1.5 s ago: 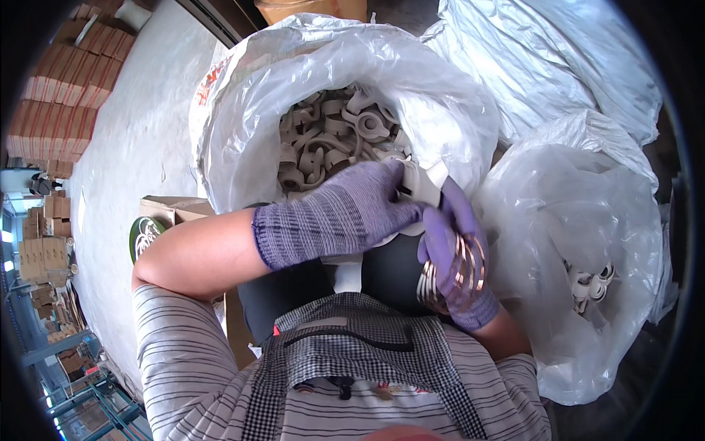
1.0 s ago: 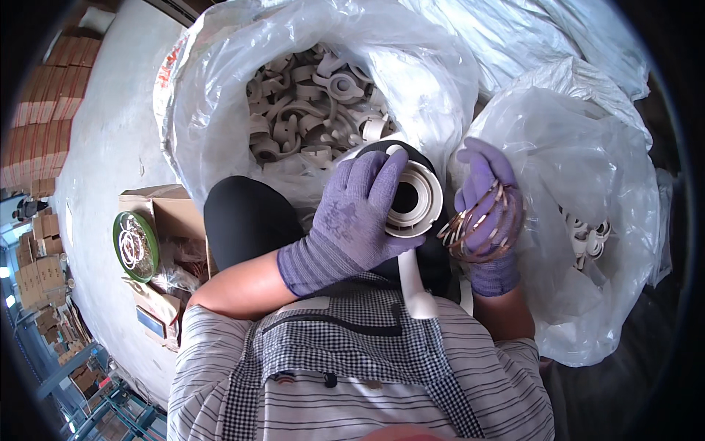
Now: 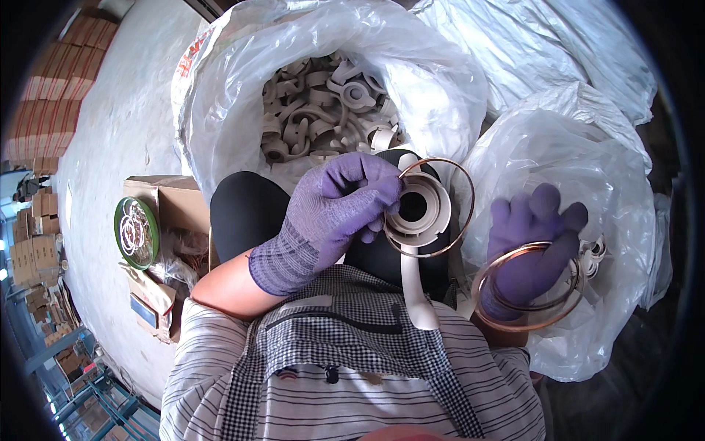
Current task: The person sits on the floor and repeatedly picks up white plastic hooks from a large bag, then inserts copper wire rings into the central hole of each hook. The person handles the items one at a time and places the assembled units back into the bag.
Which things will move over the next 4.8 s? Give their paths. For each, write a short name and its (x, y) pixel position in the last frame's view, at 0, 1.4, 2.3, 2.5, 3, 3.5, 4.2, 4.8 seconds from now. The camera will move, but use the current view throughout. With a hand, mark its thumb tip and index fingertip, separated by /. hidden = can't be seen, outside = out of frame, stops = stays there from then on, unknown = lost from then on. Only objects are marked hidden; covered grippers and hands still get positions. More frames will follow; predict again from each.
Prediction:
white plastic hook with round collar: (415, 208) (414, 213) (415, 213) (416, 210) (416, 211) (417, 213) (401, 208) (390, 236)
bunch of copper rings: (529, 286) (478, 273) (456, 262) (456, 262) (450, 262) (443, 255) (437, 255) (412, 300)
copper ring: (428, 207) (440, 243) (417, 218) (419, 216) (419, 217) (418, 216) (402, 210) (436, 234)
left hand: (390, 183)/(396, 186) (404, 238)/(409, 191) (390, 198)/(399, 176) (391, 194)/(402, 173) (400, 253)/(417, 172) (394, 246)/(409, 169) (400, 248)/(408, 168) (383, 238)/(408, 204)
right hand: (567, 241)/(565, 194) (469, 231)/(472, 219) (424, 258)/(444, 194) (422, 271)/(444, 192) (419, 269)/(442, 190) (419, 252)/(436, 182) (407, 242)/(426, 167) (382, 280)/(422, 205)

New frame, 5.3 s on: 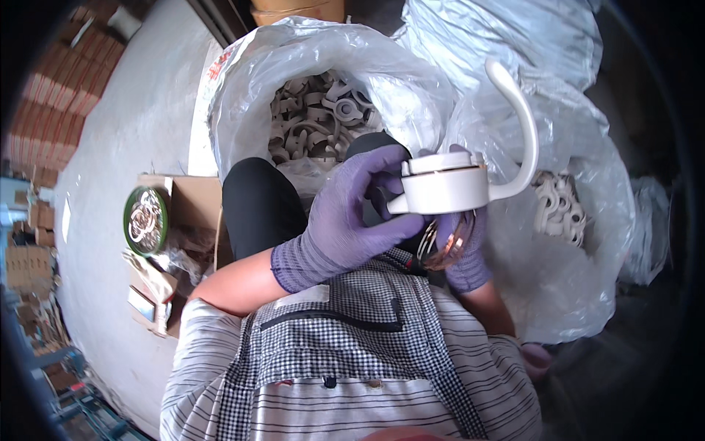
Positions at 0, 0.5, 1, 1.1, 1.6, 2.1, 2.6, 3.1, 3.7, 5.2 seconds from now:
white plastic hook with round collar: (444, 185) (457, 193) (588, 203) (555, 206) stops
white plastic hook with round collar: hidden hidden hidden hidden (278, 158) (277, 155) (312, 86) (394, 161) (404, 148) (400, 169)
bunch of copper rings: (446, 240) (453, 249) (569, 249) (575, 251) (453, 199) (450, 185) (456, 192) (453, 197) (434, 156) (451, 182)
copper ring: (444, 171) (458, 188) hidden hidden hidden hidden hidden hidden hidden hidden
left hand: (420, 227)/(398, 153) (423, 219)/(422, 181) (392, 218)/(397, 166) (389, 212)/(393, 165) (285, 139)/(286, 130) (281, 133)/(276, 129) (297, 83)/(293, 78) (394, 153)/(397, 114) (411, 168)/(411, 164) (365, 160)/(373, 177)
right hand: (458, 183)/(447, 152) (412, 192)/(410, 159) (589, 217)/(569, 190) (594, 216)/(575, 186) (434, 167)/(416, 149) (433, 158)/(408, 146) (440, 155)/(418, 139) (424, 155)/(416, 146) (422, 133)/(421, 111) (425, 156)/(411, 151)

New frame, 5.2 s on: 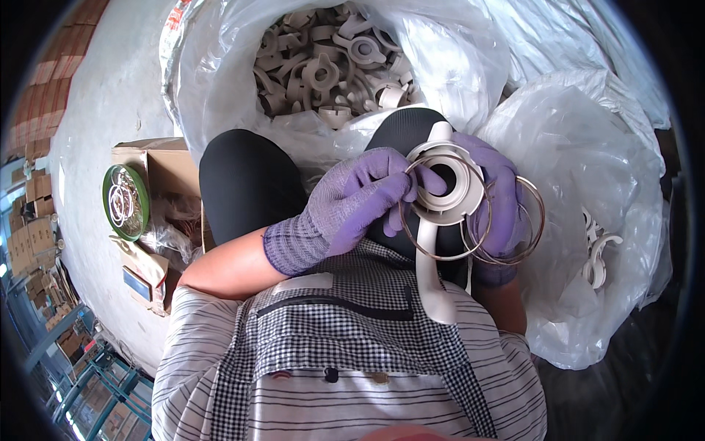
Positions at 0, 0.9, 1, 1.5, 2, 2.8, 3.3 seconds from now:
bunch of copper rings: (506, 220) (532, 284) (551, 263) (518, 288) (517, 291) (472, 229) (476, 231)
copper ring: (444, 207) (445, 200) (446, 197) (468, 198) (475, 192) (450, 181) (446, 178)
left hand: (396, 175)/(405, 197) (389, 168)/(402, 194) (388, 169)/(402, 193) (398, 163)/(428, 184) (397, 174)/(433, 184) (437, 151)/(438, 133) (440, 142)/(446, 126)
right hand: (481, 172)/(461, 153) (577, 219)/(580, 230) (567, 215)/(561, 219) (496, 228)/(492, 233) (501, 224)/(495, 236) (461, 186)/(475, 144) (455, 188)/(472, 145)

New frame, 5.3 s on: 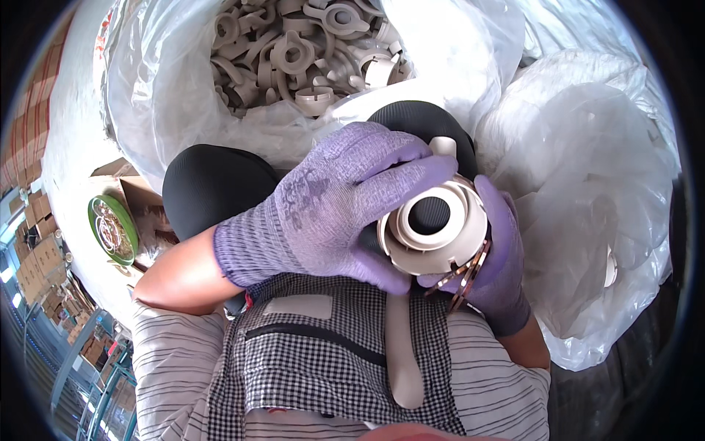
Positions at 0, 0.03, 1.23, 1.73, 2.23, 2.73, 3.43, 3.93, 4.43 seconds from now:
white plastic hook with round collar: (432, 220) (432, 221) (431, 207) (431, 189) (490, 328) (532, 379) (513, 378) (643, 262) hidden
bunch of copper rings: (463, 273) (462, 272) (463, 258) (471, 255) (477, 360) (483, 362) (484, 376) (603, 287) (513, 317)
copper ring: (433, 223) (433, 222) (430, 210) (430, 192) (497, 321) (534, 378) (520, 376) hidden hidden
left hand: (388, 290)/(447, 165) (390, 289)/(445, 164) (413, 250)/(449, 144) (421, 231)/(440, 127) (442, 400)/(476, 256) (453, 417)/(472, 437) (465, 406)/(490, 432) (430, 334)/(458, 278) (287, 97)/(273, 68)
right hand: (416, 278)/(468, 178) (416, 278)/(466, 179) (419, 240)/(452, 149) (427, 241)/(469, 136) (497, 312)/(557, 257) (521, 318)/(517, 235) (520, 354)/(522, 286) (630, 270)/(632, 240) (541, 260)/(497, 218)

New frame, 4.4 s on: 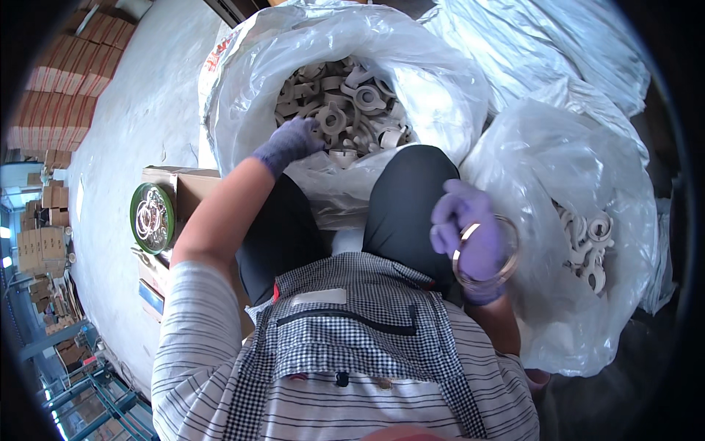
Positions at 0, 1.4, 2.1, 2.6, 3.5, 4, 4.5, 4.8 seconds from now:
white plastic hook with round collar: (331, 120) (427, 209) (419, 214) (419, 207) (424, 205) stops
bunch of copper rings: (486, 252) (493, 254) (464, 218) (524, 237) (484, 263) (481, 259) stops
left hand: (325, 146)/(317, 126) (398, 190)/(412, 125) (424, 273)/(449, 190) (400, 183)/(411, 185) (389, 177)/(414, 179) (374, 163)/(415, 180) (371, 164)/(413, 176) (379, 171)/(413, 171)
right hand: (488, 201)/(452, 180) (454, 206)/(449, 187) (458, 153)/(460, 137) (553, 190)/(500, 161) (479, 209)/(466, 225) (464, 219)/(462, 219) (464, 221)/(463, 228) (465, 225)/(463, 231)

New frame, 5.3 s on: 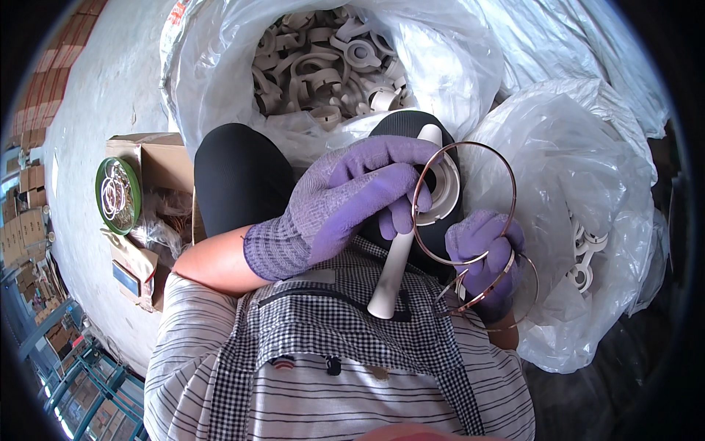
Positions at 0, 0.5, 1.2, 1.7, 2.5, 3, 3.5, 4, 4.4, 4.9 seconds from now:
bunch of copper rings: (490, 284) (486, 284) (481, 291) (481, 284) (487, 283) (476, 235) (483, 237) (444, 227) (442, 220) (449, 224)
copper ring: (464, 203) (464, 199) (468, 206) (463, 206) (460, 192) (425, 169) (440, 192) stops
left hand: (398, 171)/(431, 155) (408, 181)/(437, 152) (392, 170)/(435, 157) (412, 190)/(441, 165) (415, 205)/(437, 157) (402, 136)/(411, 118) (402, 158)/(415, 148) (402, 171)/(416, 150) (407, 161)/(415, 146) (396, 167)/(419, 148)
right hand: (478, 243)/(477, 244) (473, 235)/(471, 238) (478, 252)/(467, 246) (475, 246)/(463, 237) (473, 226)/(463, 226) (486, 196)/(479, 186) (474, 177)/(468, 152) (454, 196)/(463, 166) (451, 195)/(465, 156) (454, 196)/(462, 155)

